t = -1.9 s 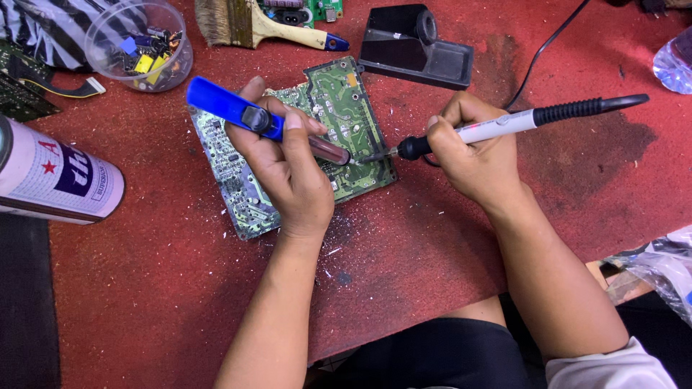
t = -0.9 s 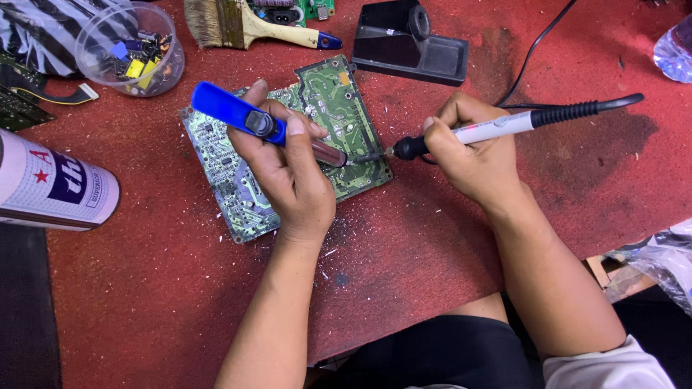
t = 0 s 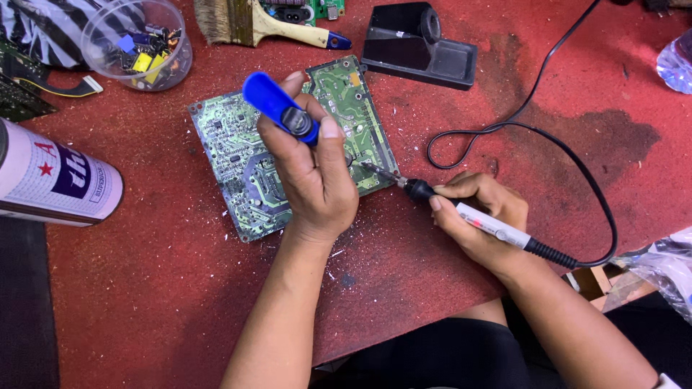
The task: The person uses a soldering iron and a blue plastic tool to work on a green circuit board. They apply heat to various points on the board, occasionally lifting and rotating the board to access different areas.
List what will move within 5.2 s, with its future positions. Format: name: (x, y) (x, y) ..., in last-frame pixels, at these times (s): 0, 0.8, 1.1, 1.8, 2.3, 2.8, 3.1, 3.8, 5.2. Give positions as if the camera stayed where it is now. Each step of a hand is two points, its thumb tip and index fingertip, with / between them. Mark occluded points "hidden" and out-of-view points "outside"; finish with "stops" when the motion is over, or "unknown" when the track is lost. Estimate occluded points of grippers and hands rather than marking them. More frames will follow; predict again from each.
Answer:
soldering iron with white handle: (474, 218) (452, 246) (457, 245) (455, 246) (453, 245) (455, 242) (456, 243) (458, 240) (475, 223)
right hand: (434, 201)/(442, 195) (414, 228)/(428, 220) (419, 225)/(432, 218) (416, 226)/(425, 217) (415, 227)/(425, 216) (417, 220)/(430, 214) (416, 220)/(427, 215) (420, 218)/(430, 213) (434, 205)/(443, 198)

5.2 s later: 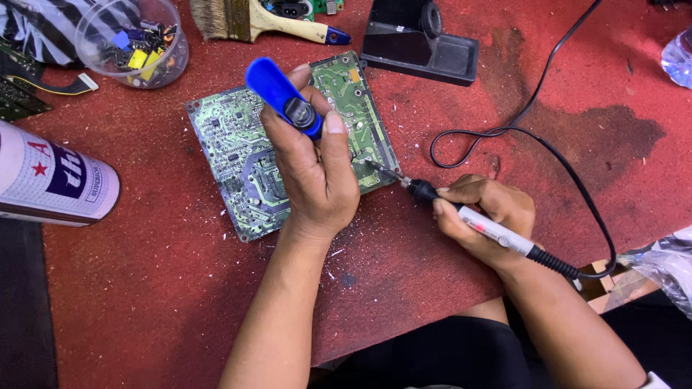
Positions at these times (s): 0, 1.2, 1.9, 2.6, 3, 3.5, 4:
soldering iron with white handle: (476, 221) (490, 208) (474, 217) (476, 211) (490, 190) (498, 177) (483, 182)
blue desoldering pump: (304, 117) (253, 115) (278, 114) (269, 113) (268, 113) (272, 113) (266, 113)
left hand: (331, 119)/(303, 78) (278, 114)/(244, 71) (300, 115)/(276, 74) (291, 113)/(265, 71) (291, 113)/(264, 68) (295, 115)/(269, 70) (288, 113)/(264, 70)
right hand: (434, 204)/(443, 196) (450, 187)/(460, 185) (437, 199)/(443, 191) (440, 189)/(446, 189) (455, 165)/(462, 177) (463, 152)/(469, 166) (445, 160)/(453, 172)

